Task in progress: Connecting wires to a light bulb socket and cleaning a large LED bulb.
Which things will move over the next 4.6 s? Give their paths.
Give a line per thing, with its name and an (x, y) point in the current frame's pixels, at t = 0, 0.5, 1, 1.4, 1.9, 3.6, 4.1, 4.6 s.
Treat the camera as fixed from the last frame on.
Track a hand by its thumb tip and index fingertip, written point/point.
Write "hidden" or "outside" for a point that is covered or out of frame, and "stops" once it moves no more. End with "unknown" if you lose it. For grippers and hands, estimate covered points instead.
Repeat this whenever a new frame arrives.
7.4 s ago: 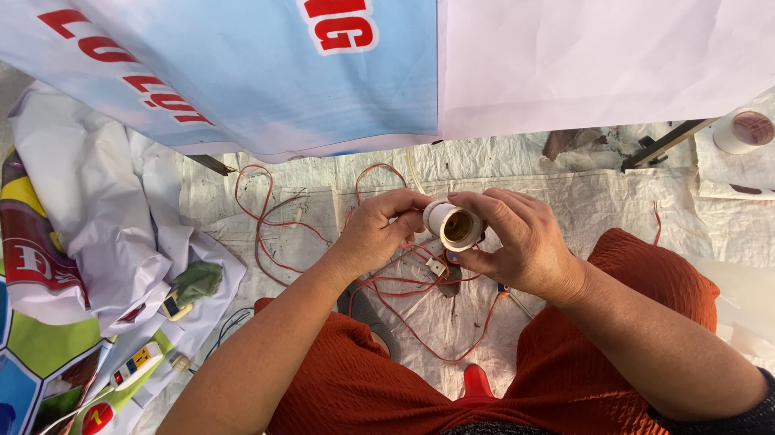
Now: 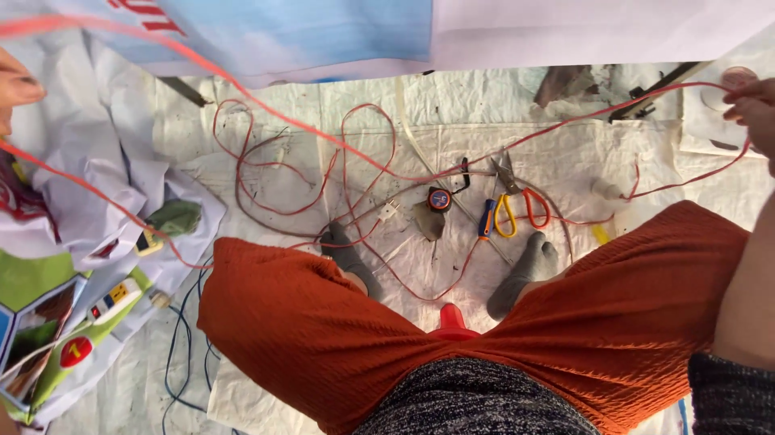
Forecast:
white bulb socket: (605, 190) (605, 190) (605, 190) (605, 190) (605, 190) hidden hidden (568, 164)
red electrical wire: (363, 157) (387, 94) (396, 96) (396, 105) (352, 182) (378, 149) (438, 189) (438, 189)
large white LED bulb: hidden hidden hidden hidden hidden (292, 258) (292, 258) (273, 258)
right hand: (738, 98)/(723, 97) (740, 119)/(727, 121) (758, 122)/(754, 112) (669, 132)/(662, 126) (626, 167)/(627, 145) unknown

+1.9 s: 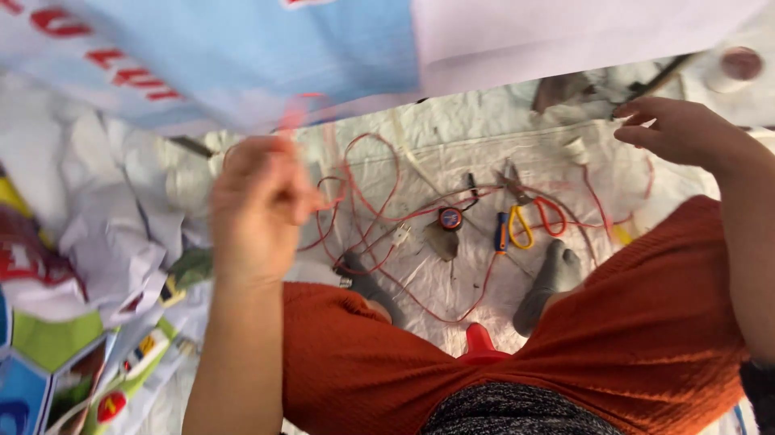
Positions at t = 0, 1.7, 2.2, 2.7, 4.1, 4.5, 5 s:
white bulb socket: (576, 150) hidden hidden (566, 146) (555, 196) (516, 183) (516, 111)
red electrical wire: (351, 193) (374, 159) (440, 190) (440, 190) (473, 323) (458, 280) (525, 203)
large white LED bulb: hidden (308, 280) (308, 280) (290, 282) (404, 199) (407, 206) (366, 211)
left hand: (279, 166)/(289, 152) (226, 216)/(224, 217) (327, 287)/(326, 271) (336, 277)/(335, 271) (288, 237)/(330, 197) (310, 217)/(355, 178) (296, 220)/(330, 166)

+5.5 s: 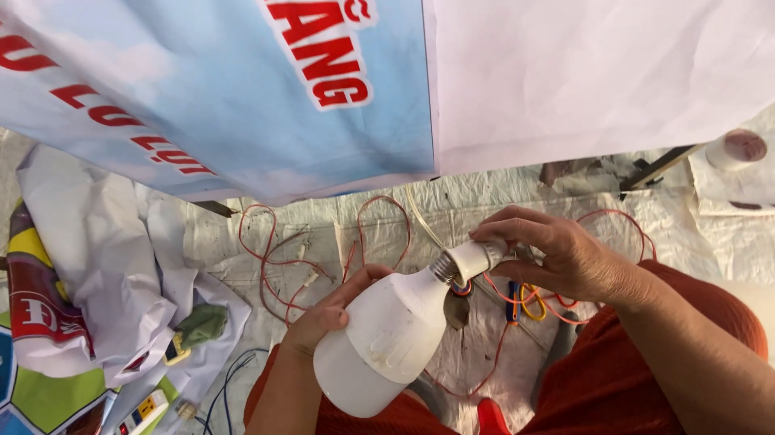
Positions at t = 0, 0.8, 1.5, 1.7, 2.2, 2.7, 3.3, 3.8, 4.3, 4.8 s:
white bulb socket: (475, 259) (483, 290) (477, 303) (483, 300) (472, 309) (481, 313) (491, 265) (491, 246) (481, 260) (479, 263)
red electrical wire: (521, 298) (521, 266) (488, 239) (493, 236) (567, 229) (495, 252) (520, 295) (511, 294) stops
large white LED bulb: (381, 338) (392, 354) (394, 362) (396, 358) (386, 362) (404, 362) (389, 312) (397, 276) (386, 300) (400, 311)
left hand: (349, 320)/(390, 274) (365, 325)/(410, 294) (364, 334)/(413, 303) (369, 330)/(415, 299) (367, 356)/(408, 315) (394, 381)/(413, 310) (301, 269)/(353, 256) (340, 293)/(346, 243) (283, 293)/(298, 249) (329, 264)/(367, 269)
right hand: (497, 278)/(475, 238) (512, 303)/(484, 278) (513, 306)/(475, 292) (519, 306)/(480, 285) (493, 326)/(462, 292) (486, 304)/(496, 306) (505, 254)/(488, 259) (503, 252)/(489, 230) (498, 257)/(478, 245) (496, 283)/(474, 249)

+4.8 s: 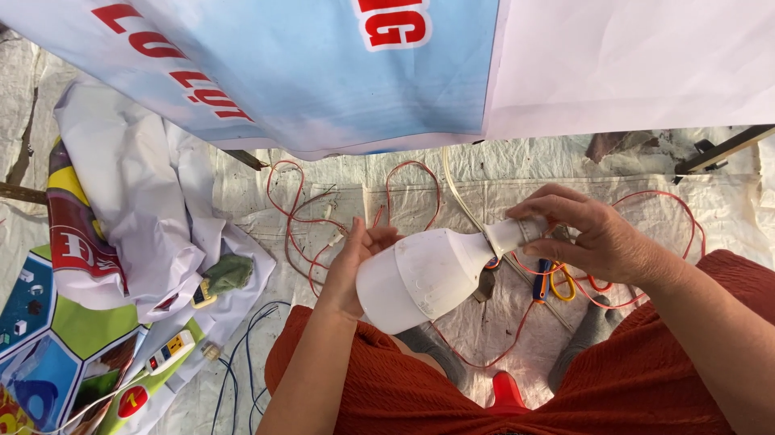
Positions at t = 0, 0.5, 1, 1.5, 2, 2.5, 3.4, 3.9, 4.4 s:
red electrical wire: (539, 272) (541, 270) (536, 272) (537, 272) (533, 271) (531, 271) (573, 286) (576, 288) (540, 204)
large white LED bulb: (420, 278) (416, 271) (418, 268) (407, 271) (412, 256) (412, 249) (407, 254) (405, 267) (402, 254)
left hand: (355, 222)/(392, 232) (334, 225)/(360, 220) (353, 220)/(385, 227) (329, 220)/(356, 218) (358, 238)/(368, 214) (348, 229)/(375, 223) (334, 224)/(372, 217) (330, 234)/(358, 213) (336, 235)/(362, 212)
right hand: (529, 255)/(510, 218) (530, 246)/(514, 222) (530, 254)/(515, 211) (521, 257)/(507, 221) (523, 241)/(513, 227) (521, 255)/(511, 220) (522, 263)/(511, 222) (524, 256)/(510, 225) (509, 265)/(504, 220)

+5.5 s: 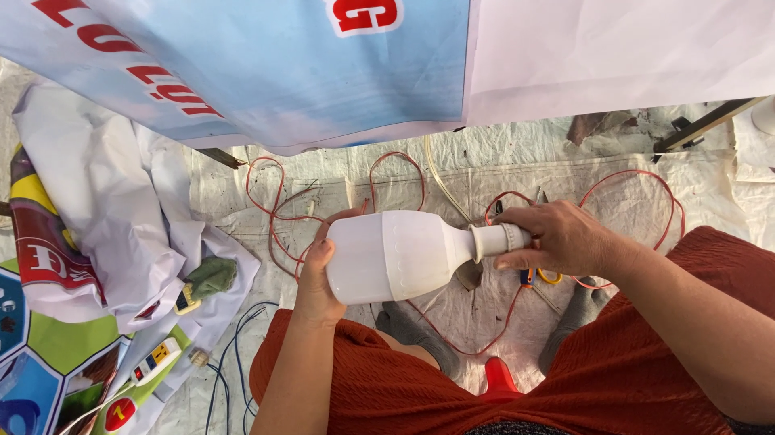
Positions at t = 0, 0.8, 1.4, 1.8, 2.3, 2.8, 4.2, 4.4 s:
white bulb socket: (498, 239) (502, 245) (504, 245) (459, 220) (389, 205) (374, 199) (392, 170) (396, 168)
red electrical wire: (509, 193) (514, 191) (511, 182) (489, 229) (441, 206) (357, 194) (358, 180) (355, 174)
large white LED bulb: (394, 256) (409, 257) (429, 289) (459, 314) (425, 268) (422, 246) (466, 207) (465, 220)
dark brown rag: (598, 126) (598, 126) (598, 126) (598, 126) (598, 126) hidden hidden (691, 113)
left hand: (328, 239)/(351, 210) (347, 235)/(365, 225) (326, 240)/(375, 234) (428, 275)/(454, 277) (378, 237)/(405, 239) (376, 220)/(398, 228) (430, 185)/(431, 192) (435, 193)/(435, 195)
right hand: (497, 270)/(498, 231) (486, 277)/(480, 227) (500, 270)/(489, 229) (487, 246)/(471, 189) (582, 180)/(574, 169) (577, 176)/(585, 143) unknown

